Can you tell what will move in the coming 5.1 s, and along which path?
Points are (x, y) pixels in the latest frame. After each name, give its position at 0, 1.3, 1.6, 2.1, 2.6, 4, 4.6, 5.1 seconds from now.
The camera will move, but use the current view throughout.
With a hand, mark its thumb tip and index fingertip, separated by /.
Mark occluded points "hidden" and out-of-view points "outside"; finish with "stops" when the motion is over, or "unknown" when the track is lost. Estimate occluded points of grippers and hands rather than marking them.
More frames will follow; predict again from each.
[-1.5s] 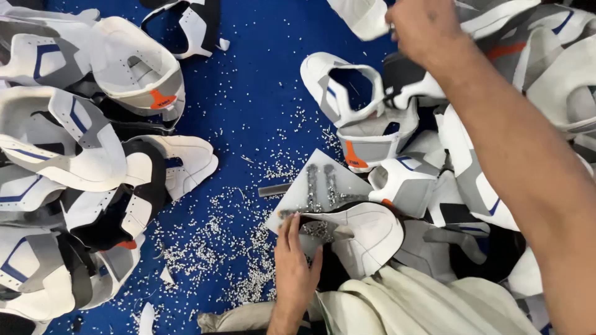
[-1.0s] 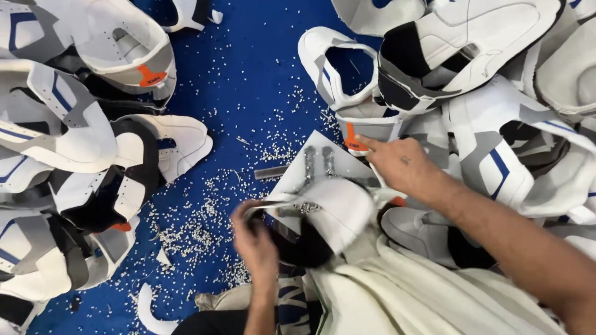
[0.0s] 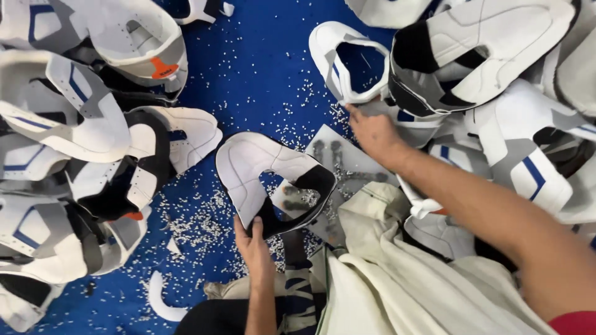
black and white shoe upper: (275, 182) (299, 131) (310, 159) (312, 171) (306, 174) stops
flat metal bar with wrapped handle: (298, 284) (298, 284) (298, 284) (298, 284) (281, 258) (305, 230) (276, 252) (303, 216)
small metal hole punch: hidden (363, 116) (358, 130) (351, 149) (346, 165) hidden (329, 165) (327, 167)
left hand: (257, 217)/(247, 205) (271, 133)/(272, 115) (299, 183)/(302, 164) (304, 213)/(326, 201) (308, 288)/(289, 255) (316, 257)/(300, 256) (307, 279)/(284, 268) (316, 254)/(300, 242)
right hand: (364, 127)/(357, 117) (338, 125)/(332, 97) (362, 168)/(336, 152) (358, 194)/(339, 180) (338, 166)/(334, 163) (331, 187)/(314, 179) (325, 163)/(323, 167) (329, 177)/(320, 174)

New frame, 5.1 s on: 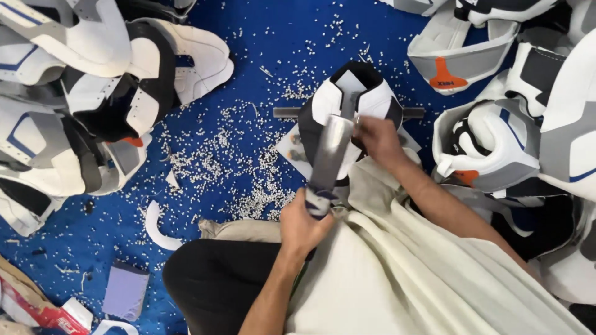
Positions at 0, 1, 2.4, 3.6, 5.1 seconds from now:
flat metal bar with wrapped handle: (327, 169) (337, 158) (308, 179) (263, 200) (299, 164)
small metal hole punch: (357, 121) hidden (400, 74) (334, 114) (346, 80)
left hand: (331, 211)/(316, 197) (332, 199)/(313, 186) (322, 213)/(304, 202) (311, 232)/(279, 221) (321, 202)/(299, 195)
right hand: (356, 132)/(347, 128) (357, 121)/(349, 115) (395, 66)/(390, 73) (330, 109)/(328, 112) (339, 78)/(337, 85)

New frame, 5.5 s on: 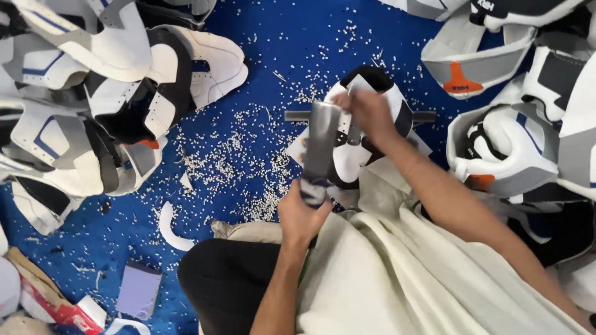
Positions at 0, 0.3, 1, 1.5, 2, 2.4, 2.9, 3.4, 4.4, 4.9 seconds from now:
black and white shoe upper: (517, 11) (517, 11) (517, 11) outside (357, 100) (357, 131) (350, 126) stops
flat metal bar with wrapped handle: (319, 158) (262, 287) (300, 223) (300, 223) (300, 223) (300, 223) (300, 223) (284, 205) (292, 213) (292, 213)
small metal hole punch: (351, 100) (347, 89) (424, 43) (470, 98) (415, 83) (399, 103) (386, 119) (358, 124) (365, 125) (363, 130)
left hand: (328, 196)/(310, 185) (322, 221)/(292, 208) (303, 149)/(278, 130) (248, 116)/(230, 107) (317, 111)/(318, 84) (329, 183)/(343, 165) (344, 201)/(348, 170) (299, 236)/(275, 212) (414, 298)/(422, 292) (392, 296)/(414, 282)
right hand: (356, 92)/(348, 103) (341, 87)/(342, 89) (406, 51)/(397, 41) (454, 90)/(448, 81) (376, 101)/(377, 60) (396, 171)/(369, 146) (378, 122)/(371, 117) (353, 131)/(351, 129) (358, 127)/(358, 127) (357, 126)/(355, 126)

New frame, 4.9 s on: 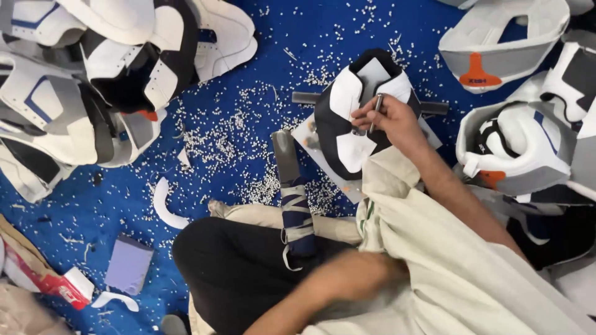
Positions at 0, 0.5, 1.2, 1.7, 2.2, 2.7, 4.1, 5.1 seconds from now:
flat metal bar with wrapped handle: (292, 195) (285, 199) (332, 153) (272, 285) (332, 184) (312, 167) (329, 145) (261, 185)
small metal hole punch: (375, 113) (371, 117) (396, 91) (372, 103) (377, 88) (380, 81) (414, 57) (350, 93)
left hand: (388, 286)/(411, 274) (303, 223)/(291, 202) (340, 200)/(322, 188) (342, 257)/(301, 227) (349, 221)/(323, 190) (343, 201)/(319, 183) (340, 185)/(322, 176) (323, 214)/(294, 195)
right hand: (370, 108)/(367, 108) (366, 116)/(364, 118) (381, 98)/(378, 102) (367, 103)/(363, 106) (371, 90)/(367, 93) (375, 80)/(371, 84) (401, 65)/(397, 64) (349, 86)/(343, 88)

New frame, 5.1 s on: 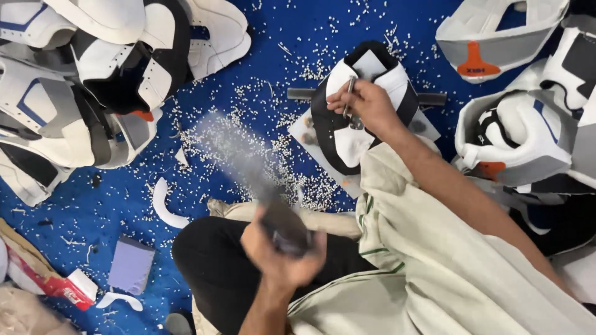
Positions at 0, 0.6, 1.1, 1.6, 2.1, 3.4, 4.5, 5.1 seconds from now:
white and grey shoe upper with blue stripes: (498, 35) (498, 35) (498, 35) (498, 35) (498, 35) (341, 105) (356, 111) (360, 101)
flat metal bar with wrapped handle: (261, 191) (263, 266) (309, 202) (322, 168) (317, 172) (281, 205) (281, 205) (308, 174)
small metal hole punch: (348, 97) (350, 86) (352, 88) (350, 93) (348, 82) (414, 124) (392, 107) (367, 106)
left hand: (322, 219)/(294, 201) (326, 214)/(291, 194) (330, 195)/(310, 175) (331, 178)/(310, 168) (332, 174)/(311, 154) (307, 97)/(300, 80) (337, 191)/(337, 176) (316, 230)/(284, 196)
right hand: (347, 91)/(341, 93) (346, 83)/(344, 85) (348, 90)/(342, 89) (349, 93)/(345, 89) (347, 84)/(344, 80) (385, 128)/(404, 106) (383, 116)/(378, 107) (361, 108)/(360, 112)

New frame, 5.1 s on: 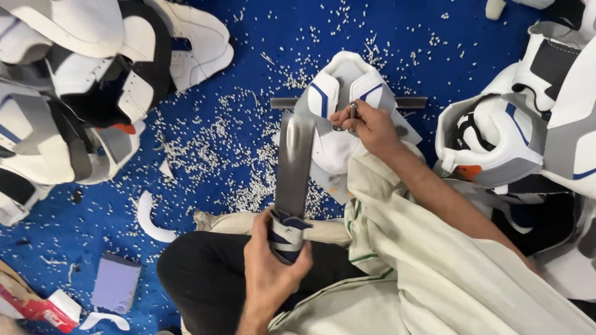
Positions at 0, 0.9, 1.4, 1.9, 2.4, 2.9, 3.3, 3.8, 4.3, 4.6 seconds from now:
flat metal bar with wrapped handle: (292, 191) (268, 278) (295, 234) (318, 191) (325, 167) (321, 180) (276, 179) (310, 163) (305, 158) (298, 196)
small metal hole punch: (353, 114) (356, 106) (355, 96) (348, 102) (352, 104) (358, 88) (335, 105) stops
left hand: (307, 242)/(274, 209) (330, 257)/(287, 239) (329, 206)/(307, 195) (329, 194)/(308, 178) (330, 188)/(309, 182) (336, 184)/(318, 159) (308, 215)/(287, 209) (315, 204)/(299, 197) (316, 200)/(296, 190) (313, 194)/(293, 187)
right hand: (347, 117)/(346, 121) (352, 104)/(346, 109) (349, 90)/(345, 94) (345, 100)/(335, 99) (348, 101)/(338, 96) (350, 87)/(349, 85) (330, 108)/(328, 107) (330, 133)/(318, 122) (326, 118)/(315, 113) (323, 98)/(327, 102)

